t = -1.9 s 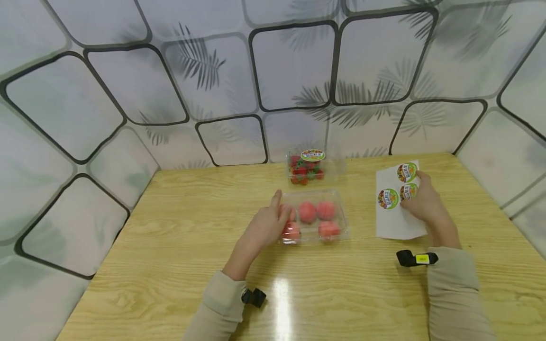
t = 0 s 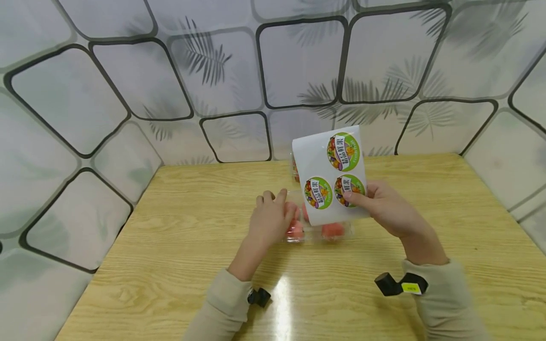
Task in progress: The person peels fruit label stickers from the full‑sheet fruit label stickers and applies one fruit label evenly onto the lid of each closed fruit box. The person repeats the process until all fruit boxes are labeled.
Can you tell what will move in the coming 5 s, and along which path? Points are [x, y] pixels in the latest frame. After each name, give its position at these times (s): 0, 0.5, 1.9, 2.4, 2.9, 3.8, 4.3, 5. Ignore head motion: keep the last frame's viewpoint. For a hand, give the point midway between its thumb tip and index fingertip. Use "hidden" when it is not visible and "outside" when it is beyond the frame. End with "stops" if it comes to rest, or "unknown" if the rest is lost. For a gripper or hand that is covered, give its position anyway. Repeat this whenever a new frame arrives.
white sheet of fruit label stickers: [331, 175] [333, 173] [326, 184] [330, 189] [328, 195] [332, 196] [352, 182] [386, 173]
round green fruit label sticker: [318, 193] [320, 189] [315, 199] [316, 202] [313, 206] [312, 205] [312, 195] [316, 194]
left hand: [290, 197] [294, 187] [309, 201] [314, 197] [309, 197] [300, 195] [295, 193] [301, 199]
right hand: [339, 192] [339, 190] [324, 202] [323, 205] [320, 204] [327, 201] [352, 183] [385, 174]

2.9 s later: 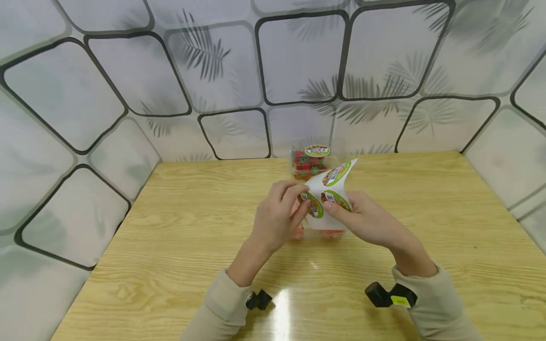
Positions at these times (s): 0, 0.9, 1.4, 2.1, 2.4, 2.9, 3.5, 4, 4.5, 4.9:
white sheet of fruit label stickers: [328, 193] [332, 194] [352, 181] [386, 172] [385, 184] [395, 211] stops
round green fruit label sticker: [312, 205] [312, 204] [312, 194] [314, 193] [314, 194] [314, 195] [313, 196] [316, 200] [316, 207] [313, 205]
left hand: [308, 195] [299, 193] [295, 192] [300, 197] [300, 199] [300, 200] [299, 198] [303, 201] [304, 206] [301, 204]
right hand: [319, 203] [327, 199] [351, 182] [385, 172] [388, 178] [402, 198] [415, 200] [374, 185] [329, 210] [324, 210]

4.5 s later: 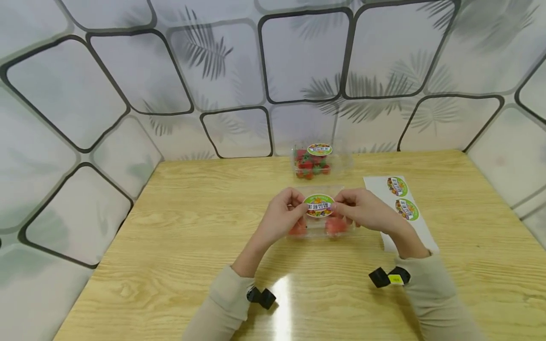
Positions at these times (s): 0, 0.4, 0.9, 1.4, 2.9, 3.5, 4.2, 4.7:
right hand: [332, 209] [327, 209] [327, 209] [326, 212] [326, 212] [323, 209] [319, 205] [318, 210]

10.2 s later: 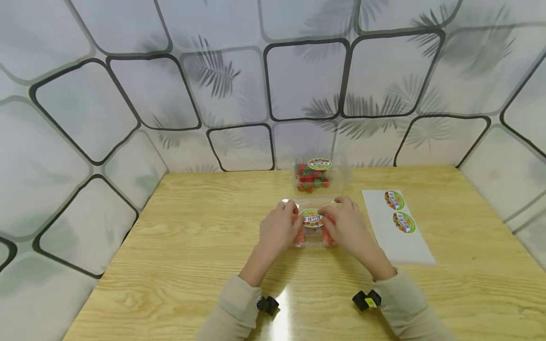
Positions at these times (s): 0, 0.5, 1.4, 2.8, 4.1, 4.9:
clear plastic box of pink peaches: [313, 223] [310, 224] [282, 222] [261, 206] [260, 189] [261, 183]
round green fruit label sticker: [311, 219] [307, 219] [281, 217] [259, 202] [258, 183] [257, 178]
left hand: [300, 216] [296, 217] [269, 215] [247, 199] [247, 181] [247, 176]
right hand: [321, 216] [316, 217] [288, 213] [266, 198] [264, 180] [264, 176]

